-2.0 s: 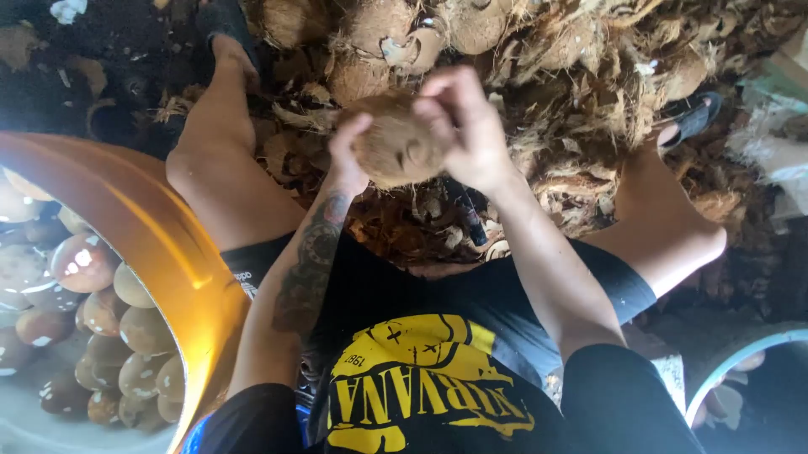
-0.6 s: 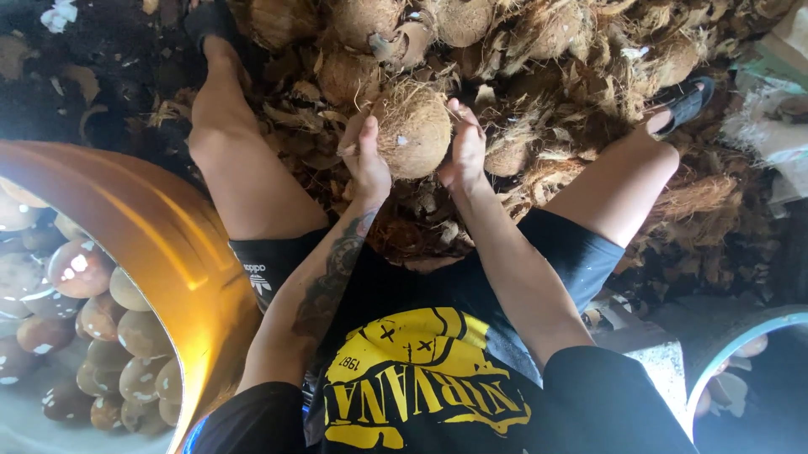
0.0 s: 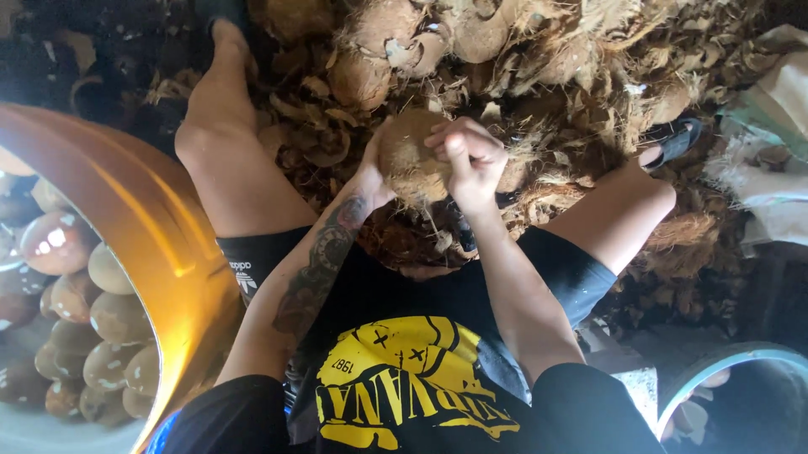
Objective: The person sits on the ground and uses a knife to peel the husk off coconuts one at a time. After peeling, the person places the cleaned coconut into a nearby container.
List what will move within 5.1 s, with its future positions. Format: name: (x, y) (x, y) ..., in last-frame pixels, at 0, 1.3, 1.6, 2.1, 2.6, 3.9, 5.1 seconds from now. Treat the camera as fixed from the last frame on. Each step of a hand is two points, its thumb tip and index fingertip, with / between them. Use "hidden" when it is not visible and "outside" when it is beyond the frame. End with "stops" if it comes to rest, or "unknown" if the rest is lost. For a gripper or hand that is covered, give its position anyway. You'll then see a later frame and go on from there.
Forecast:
brown coconut: (414, 154) (388, 164) (390, 158) (393, 151) (413, 179) (412, 173) (430, 171)
clump of coconut husk fibre: hidden hidden hidden hidden (413, 147) (474, 94) (525, 80)
left hand: (404, 92)/(427, 104) (382, 156)/(383, 161) (373, 115)/(392, 123) (379, 111)/(411, 120) (434, 179)/(457, 139) (420, 175)/(421, 134) (448, 156)/(432, 139)
right hand: (447, 137)/(435, 159) (654, 67)/(622, 87) (367, 141)/(371, 138) (489, 92)/(443, 146) (555, 42)/(479, 123) (451, 97)/(455, 116) (518, 41)/(517, 57)

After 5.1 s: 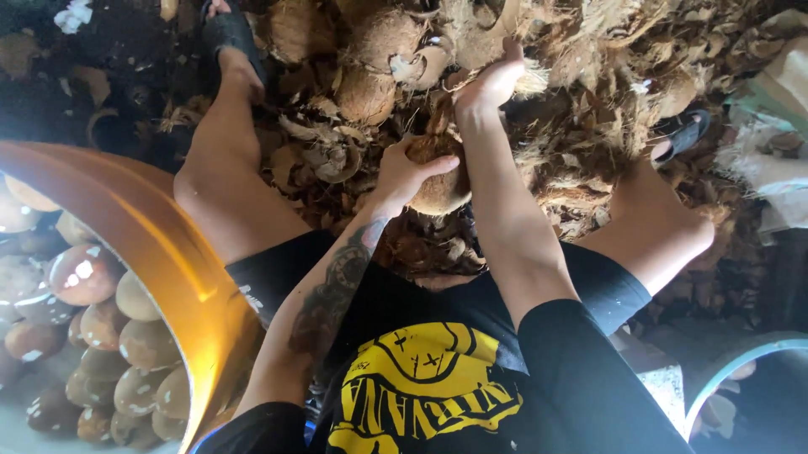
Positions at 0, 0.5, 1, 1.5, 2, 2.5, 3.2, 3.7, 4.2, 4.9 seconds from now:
brown coconut: (437, 177) (408, 177) (384, 148) (390, 138) (388, 142) (388, 143) (375, 155) (385, 176) (367, 159) (375, 160)
curved knife with purple handle: (464, 189) (464, 189) (464, 189) (464, 189) (464, 189) (464, 189) (464, 189) (462, 181) (535, 156) (537, 279)
clump of coconut husk fibre: (528, 81) (705, 56) (689, 166) (707, 141) (739, 135) (690, 118) (692, 144) stops
left hand: (455, 161)/(437, 144) (430, 200)/(406, 151) (405, 170)/(382, 126) (407, 162)/(386, 119) (406, 164)/(382, 124) (407, 172)/(385, 121) (393, 154)/(357, 127) (354, 138)/(391, 132) (330, 134)/(362, 127) (344, 134)/(365, 133)
right hand: (516, 41)/(516, 56) (752, 28)/(763, 37) (700, 164)/(688, 161) (727, 168)/(731, 173) (698, 140)/(739, 125) (666, 140)/(697, 128) (500, 167)/(505, 165) (464, 222)/(474, 204) (482, 223)/(490, 225) (452, 262)/(456, 269)

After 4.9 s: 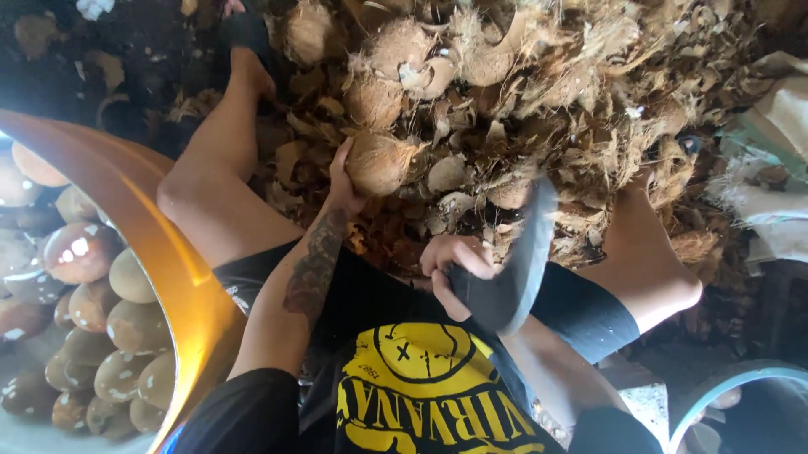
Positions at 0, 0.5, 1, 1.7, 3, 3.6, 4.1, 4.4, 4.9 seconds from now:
curved knife with purple handle: (518, 277) (441, 218) (437, 218) (448, 219) (427, 196) (514, 240) (466, 185) (421, 207) (455, 223)
left hand: (351, 136)/(370, 138) (358, 126)/(379, 130) (339, 117)/(382, 121) (339, 120)/(369, 121) (347, 123)/(371, 126) (351, 124)/(373, 131) (341, 128)/(374, 131) (348, 132)/(373, 135) (344, 133)/(369, 136)
right hand: (440, 258)/(444, 265) (422, 279)/(426, 289) (435, 259)/(436, 266) (439, 247)/(441, 253) (436, 236)/(433, 239) (442, 239)/(447, 243) (440, 233)/(447, 238) (434, 247)/(440, 250) (435, 247)/(435, 246)

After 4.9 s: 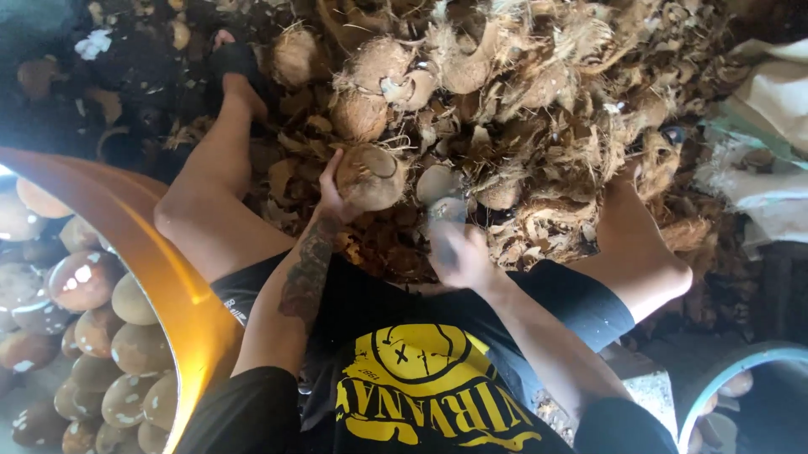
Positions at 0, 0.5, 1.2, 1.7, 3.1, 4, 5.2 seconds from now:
brown coconut: (371, 178) (370, 177) (369, 173) (372, 181) (391, 173) (375, 163) (379, 164)
curved knife with purple handle: (446, 227) (511, 243) (424, 224) (494, 284) (476, 235) (458, 183) (398, 214)
left hand: (335, 149)/(360, 151) (334, 145)/(369, 144) (332, 151)/(362, 147) (344, 150)/(367, 154) (378, 152)/(384, 132) (335, 144)/(367, 133) (352, 135)/(375, 134)
right hand: (429, 253)/(428, 251) (437, 250)/(441, 242) (425, 253)/(429, 246) (427, 264)/(426, 270) (433, 318)/(442, 313) (443, 203)/(451, 218) (388, 278)/(399, 275)

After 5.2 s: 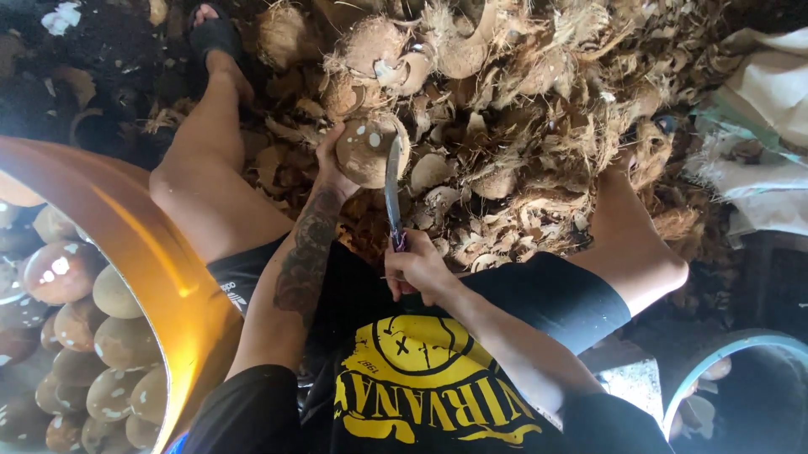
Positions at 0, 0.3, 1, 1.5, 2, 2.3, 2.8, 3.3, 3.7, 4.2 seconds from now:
curved knife with purple handle: (394, 202) (544, 103) (452, 205) (420, 210) (397, 196) (512, 147) (440, 204) (420, 203) (468, 215) (440, 208)
left hand: (344, 119)/(368, 118) (347, 123)/(376, 124) (320, 121)/(351, 117) (325, 127)/(350, 125) (328, 128)/(353, 125) (327, 125)/(352, 119) (359, 130)/(379, 133) (325, 132)/(350, 132) (318, 132)/(350, 127) (309, 135)/(365, 118)
right hand: (385, 268)/(396, 265) (464, 178)/(473, 155) (445, 239)/(442, 239) (428, 246)/(426, 246) (409, 253)/(404, 251) (419, 226)/(442, 202) (441, 244)/(440, 245) (430, 248)/(431, 251) (439, 256)/(434, 265) (430, 243)/(430, 241)

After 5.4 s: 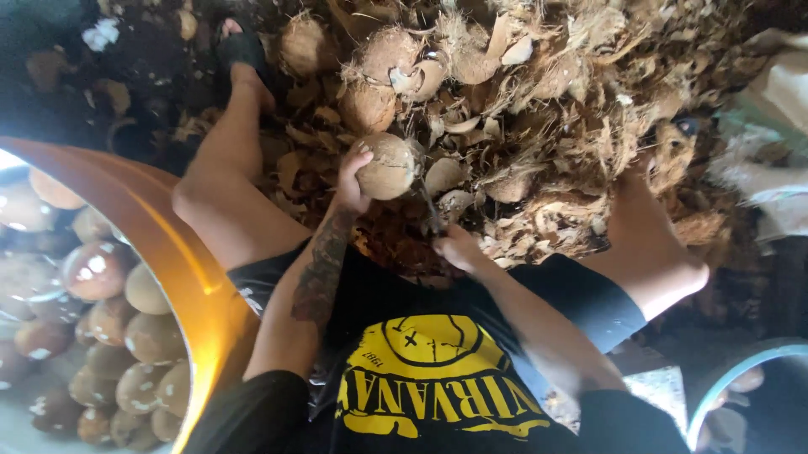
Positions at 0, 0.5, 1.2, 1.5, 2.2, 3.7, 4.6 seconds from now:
brown coconut: (384, 166) (371, 164) (385, 164) (382, 163) (386, 167) (375, 150) (372, 149)
curved knife with purple handle: (429, 208) (517, 283) (484, 288) (447, 199) (438, 196) (424, 194) (467, 179)
left hand: (374, 151)/(371, 133) (342, 143)/(363, 138) (369, 134)/(383, 139) (350, 129)/(374, 127) (354, 135)/(377, 139) (347, 131)/(374, 127) (307, 126)/(363, 115)
right hand: (432, 249)/(433, 252) (432, 246)/(441, 249) (429, 244)/(432, 246) (442, 246)/(443, 250) (431, 244)/(436, 250) (428, 237)/(427, 236) (456, 213)/(453, 215)

